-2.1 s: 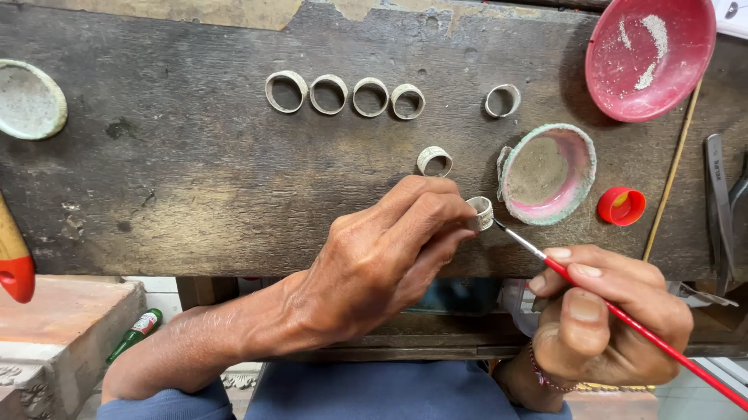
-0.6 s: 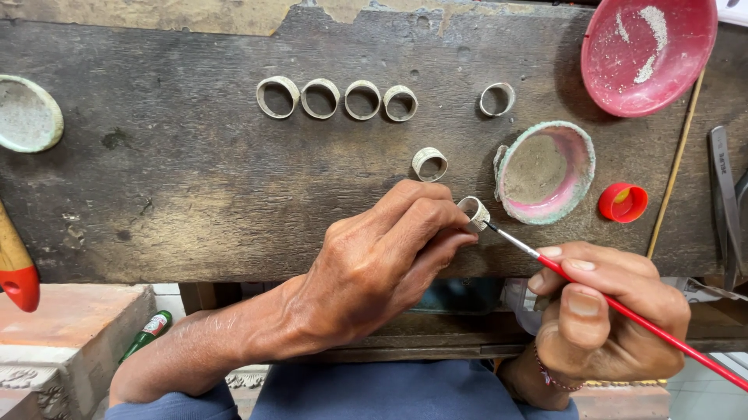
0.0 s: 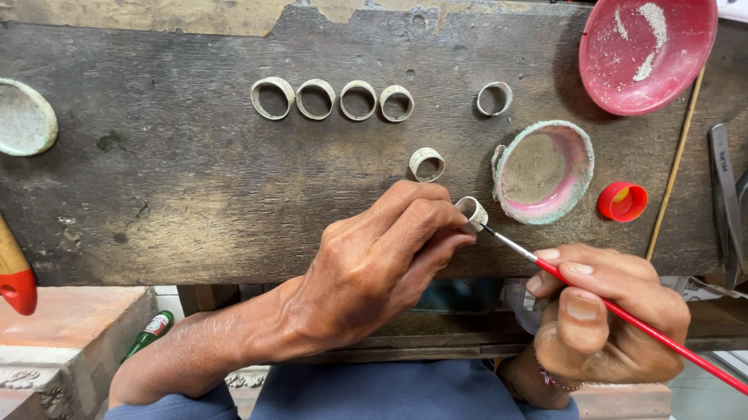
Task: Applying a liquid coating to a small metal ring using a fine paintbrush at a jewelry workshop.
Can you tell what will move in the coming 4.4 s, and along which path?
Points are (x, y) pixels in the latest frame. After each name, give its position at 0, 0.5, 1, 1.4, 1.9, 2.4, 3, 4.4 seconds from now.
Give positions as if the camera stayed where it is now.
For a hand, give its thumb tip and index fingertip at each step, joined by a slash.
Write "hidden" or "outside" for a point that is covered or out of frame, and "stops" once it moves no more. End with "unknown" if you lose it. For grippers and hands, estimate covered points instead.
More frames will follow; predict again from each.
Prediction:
fine red paintbrush: (615, 309) (614, 307) (624, 307) (626, 307) (626, 306) (632, 307) (635, 306) (649, 272)
left hand: (465, 234)/(459, 227) (467, 235)/(458, 228) (466, 234)/(459, 225) (467, 236)/(459, 222) (466, 236)/(463, 221) (469, 234)/(465, 222) (468, 235)/(465, 220) (467, 226)/(465, 208)
right hand: (583, 282)/(586, 274) (582, 283)/(584, 273) (592, 286)/(592, 270) (593, 285)/(591, 272) (589, 282)/(590, 270) (603, 286)/(603, 275) (601, 284)/(598, 273) (602, 240)/(612, 229)

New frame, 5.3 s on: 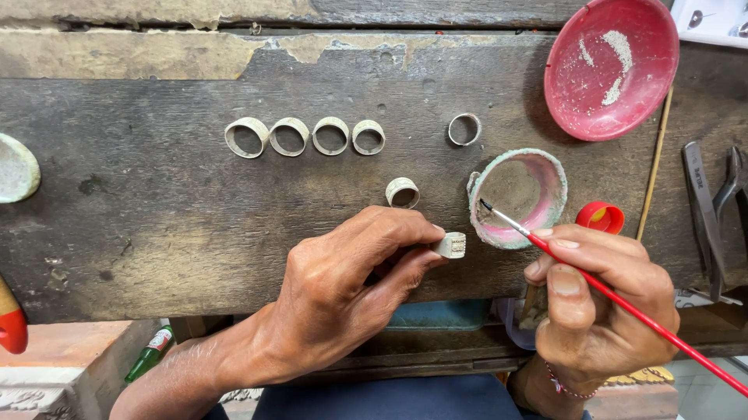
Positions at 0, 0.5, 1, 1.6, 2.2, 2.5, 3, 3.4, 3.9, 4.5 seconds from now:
fine red paintbrush: (615, 296) (616, 309) (603, 362) (596, 360) (592, 355) stops
left hand: (435, 259)/(434, 241) (430, 262)/(429, 251) (428, 261)/(431, 259) (425, 261)/(431, 258) (425, 261)/(430, 259) (428, 262)/(429, 258) (427, 260)/(432, 256) stops
right hand: (564, 259)/(567, 250) (584, 294)/(589, 281) (560, 322)/(565, 316) (556, 322)/(556, 317) (550, 318)/(552, 312) stops

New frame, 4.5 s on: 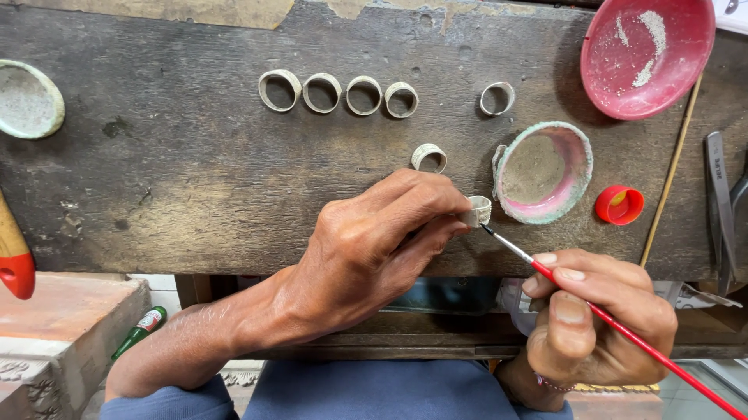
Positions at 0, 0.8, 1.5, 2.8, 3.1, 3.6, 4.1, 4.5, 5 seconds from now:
fine red paintbrush: (611, 322) (611, 316) (622, 295) (635, 271) (638, 279) (632, 276) (633, 278) (616, 320) (613, 317)
right hand: (574, 286)/(574, 282) (577, 288)/(580, 281) (614, 285)/(611, 273) (599, 246)/(602, 239) (603, 259)/(606, 249) (588, 248)/(594, 235) (594, 255)/(598, 244) (581, 291)/(586, 286) (574, 288)/(581, 280)

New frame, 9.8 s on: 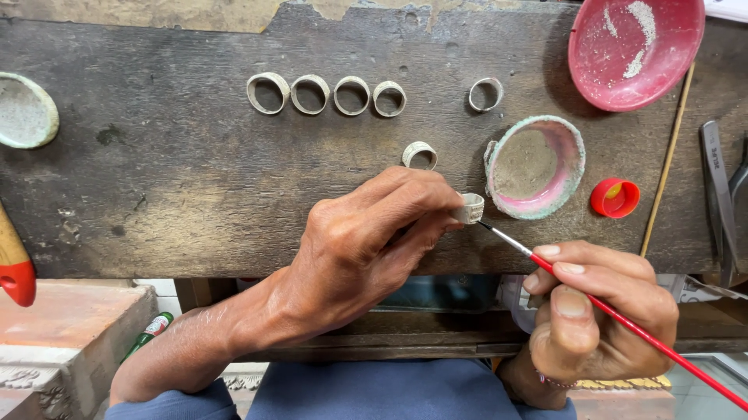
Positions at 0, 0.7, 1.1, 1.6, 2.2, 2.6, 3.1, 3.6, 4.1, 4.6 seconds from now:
fine red paintbrush: (612, 314) (638, 238) (632, 237) (634, 238) (618, 298) (613, 293) (613, 292) (610, 291) stops
left hand: (446, 213)/(454, 211) (448, 210)/(452, 203) (449, 211)/(453, 201) (449, 214)/(451, 206) (439, 216)/(447, 218) (439, 217)/(449, 218) (438, 218)/(449, 220) (437, 216)/(448, 219) (434, 215)/(444, 220) (431, 217)/(442, 223)
right hand: (573, 285)/(575, 275) (615, 222)/(607, 215) (605, 218)/(600, 213) (613, 223)/(608, 217) (594, 282)/(593, 271) (587, 279)/(587, 268) stops

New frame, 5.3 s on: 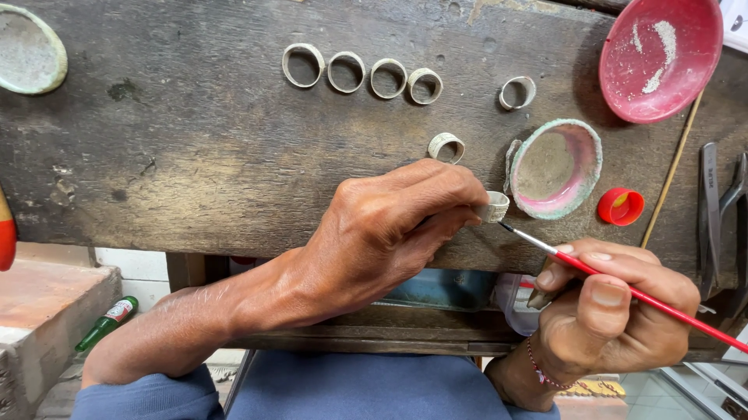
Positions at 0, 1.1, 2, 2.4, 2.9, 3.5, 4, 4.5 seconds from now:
fine red paintbrush: (623, 287) (654, 275) (659, 271) (654, 269) (650, 265) (650, 262) (644, 252) (638, 249)
left hand: (466, 205)/(477, 211) (467, 205)/(482, 204) (480, 206)/(489, 196) (479, 206)/(489, 196) (475, 205)/(487, 199) stops
right hand: (610, 276)/(603, 265) (627, 246)/(619, 239) (625, 242)/(617, 232) (619, 238)/(611, 230) (627, 239)/(617, 233) (632, 242)/(619, 234) (622, 227)/(611, 220) (618, 226)/(607, 220)

